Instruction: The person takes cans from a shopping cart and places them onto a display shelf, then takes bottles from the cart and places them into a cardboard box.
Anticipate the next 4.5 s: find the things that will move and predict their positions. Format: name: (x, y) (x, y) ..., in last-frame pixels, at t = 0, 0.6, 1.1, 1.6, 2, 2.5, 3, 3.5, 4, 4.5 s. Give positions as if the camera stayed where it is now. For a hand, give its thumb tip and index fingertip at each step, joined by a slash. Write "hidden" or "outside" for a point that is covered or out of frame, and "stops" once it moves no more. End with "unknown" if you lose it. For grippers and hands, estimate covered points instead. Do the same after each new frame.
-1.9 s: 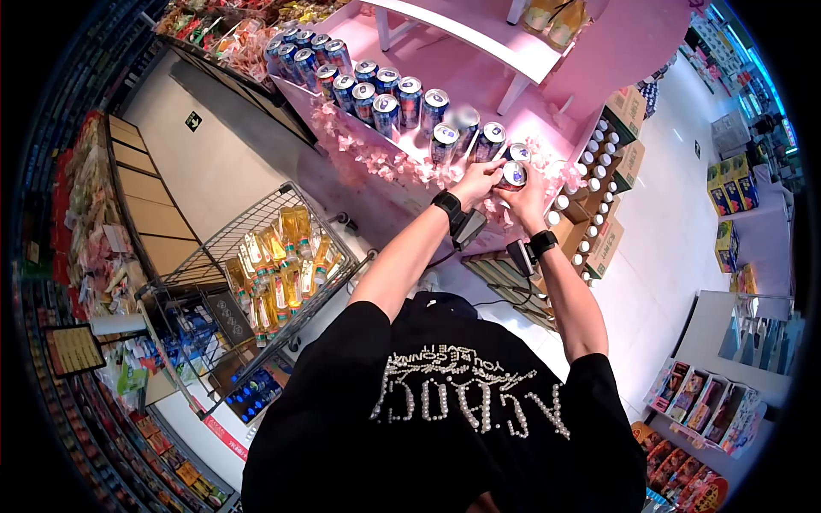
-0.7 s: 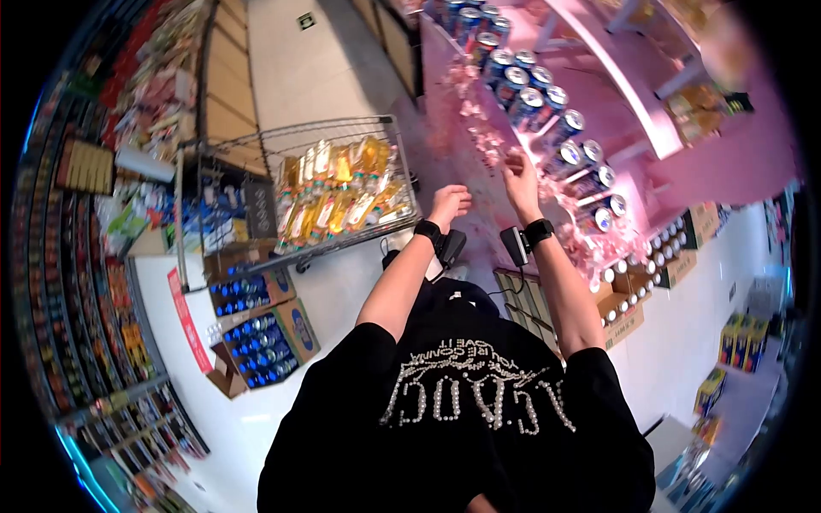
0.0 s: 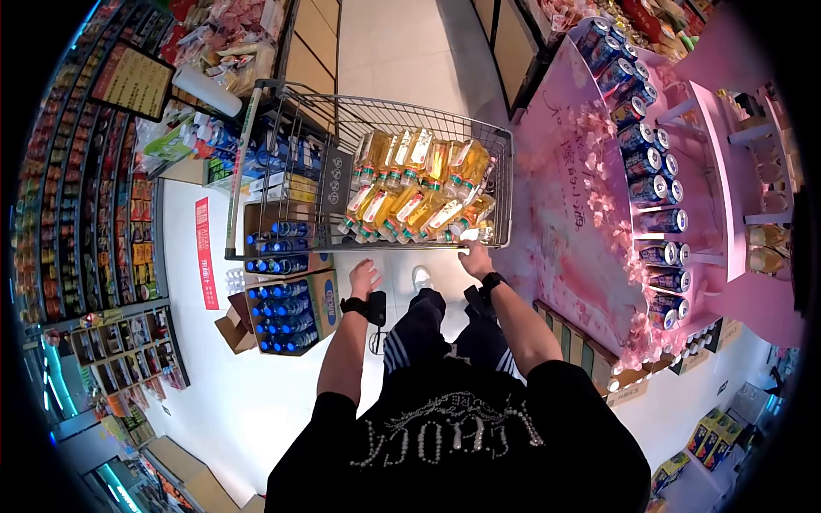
wire shopping cart: (378, 177) (375, 184) (399, 218) (433, 285) (442, 339) (444, 392) (448, 427) (457, 445) (447, 417) (447, 417)
yellow tea bottle with green-patterned label: (477, 210) (477, 210) (477, 210) (477, 210) (477, 210) (477, 210) (477, 210) (477, 210) (527, 385) (529, 416)
left hand: (370, 258)/(369, 254) (352, 246)/(357, 251) (400, 294)/(404, 292) (451, 394)/(452, 388) (464, 428)/(463, 418) (472, 441)/(467, 431) (471, 458)/(472, 450) (501, 427)/(500, 419) (503, 406)/(505, 400) (505, 408)/(510, 406)
right hand: (458, 252)/(461, 240) (455, 254)/(461, 246) (468, 308)/(468, 293) (501, 375)/(496, 363) (493, 416)/(488, 404) (508, 428)/(508, 420) (536, 428)/(531, 423) (551, 426)/(547, 422) (518, 400)/(519, 400) (533, 430)/(529, 428)

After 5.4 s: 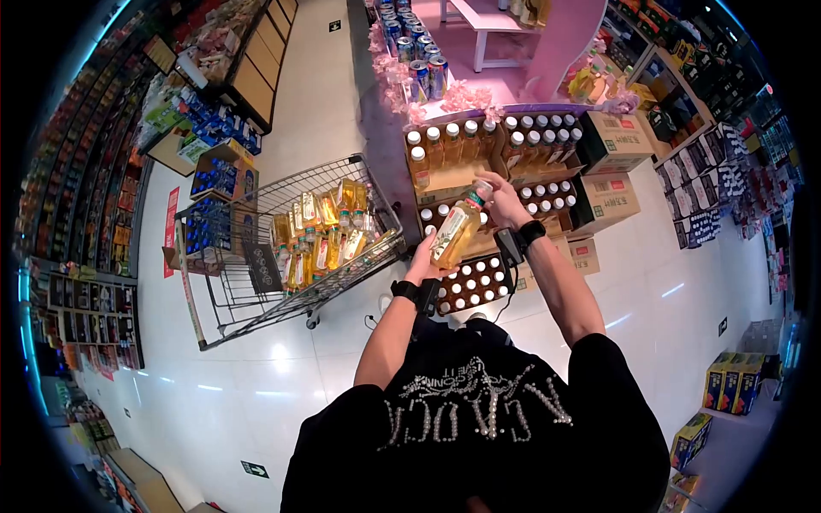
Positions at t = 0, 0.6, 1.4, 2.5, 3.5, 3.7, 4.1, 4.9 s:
yellow tea bottle with green-patterned label: (459, 227) (494, 224) (505, 232) (461, 180) (440, 158) stops
left hand: (435, 227)/(455, 236) (475, 228)/(497, 228) (484, 233)/(507, 234) (436, 187)/(447, 188) (414, 185)/(417, 181) (381, 215)/(387, 213) (343, 225)/(347, 226) (342, 200)/(344, 205)
right hand: (478, 184)/(476, 170) (516, 185)/(501, 182) (528, 206)/(504, 210) (458, 171)/(464, 164) (438, 170)/(443, 153) (431, 193)/(426, 189) (397, 213)/(392, 213) (402, 217)/(400, 219)

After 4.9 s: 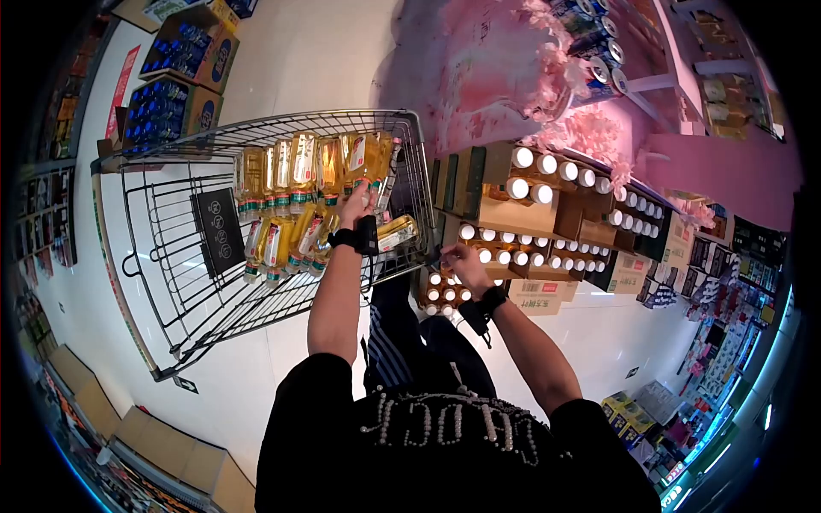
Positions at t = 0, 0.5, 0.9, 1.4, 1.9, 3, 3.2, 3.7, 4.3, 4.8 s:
yellow tea bottle with red-patterned label: (362, 163) (452, 259) (521, 341) (517, 368) (507, 359) (506, 344) (520, 349) (602, 279) (598, 238) (602, 232)
left hand: (364, 176)/(364, 181) (433, 296)/(411, 294) (514, 381)/(507, 362) (538, 399)/(539, 376) (521, 389)/(523, 367) (518, 348)/(521, 332) (542, 354)/(533, 334) (608, 300)/(606, 272) (595, 247)/(594, 222) (542, 283)/(542, 272)
right hand: (450, 253)/(444, 251) (511, 278)/(504, 265) (565, 335)/(542, 330) (540, 378)/(520, 376) (526, 364)/(503, 366) (524, 352)/(502, 351) (539, 357)/(519, 352) (588, 294)/(600, 272) (595, 245)/(604, 227) (569, 284)/(571, 270)

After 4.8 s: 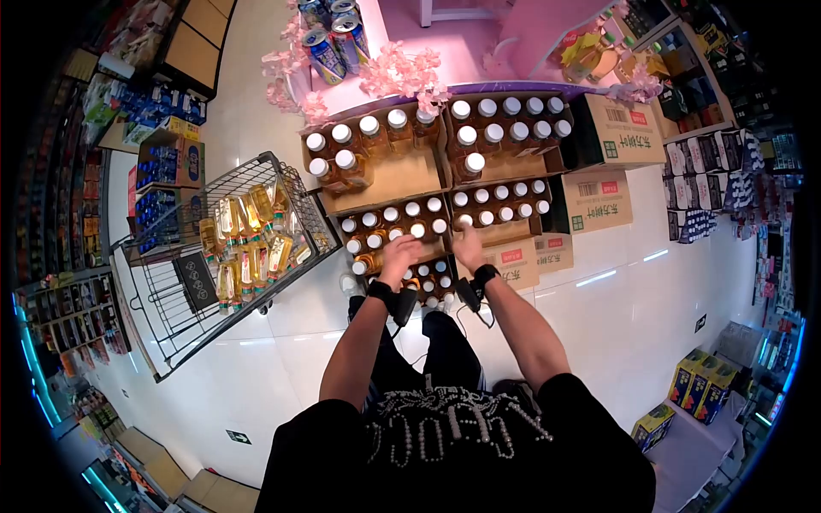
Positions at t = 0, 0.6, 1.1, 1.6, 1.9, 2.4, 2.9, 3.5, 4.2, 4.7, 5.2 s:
yellow tea bottle with red-patterned label: (262, 205) (262, 205) (266, 192) (268, 206) (259, 215) (368, 326) (379, 332) (360, 346) (352, 342) (332, 324) (370, 309)
left hand: (410, 242)/(413, 233) (276, 240)/(283, 236) (279, 206)/(281, 215) (283, 232)/(284, 233) (271, 250)/(270, 242) (345, 308)/(335, 301) (369, 264)/(391, 270) (328, 294)/(372, 298) (323, 287)/(363, 293) (313, 255)/(346, 263) (389, 273)/(402, 277)
right hand: (456, 234)/(458, 219) (310, 262)/(313, 257) (291, 243)/(294, 241) (308, 248)/(312, 245) (294, 232)/(311, 224) (421, 310)/(413, 298) (413, 356)/(411, 332) (400, 354)/(392, 334) (392, 351)/(379, 330) (365, 341)/(356, 315) (356, 311)/(382, 286)

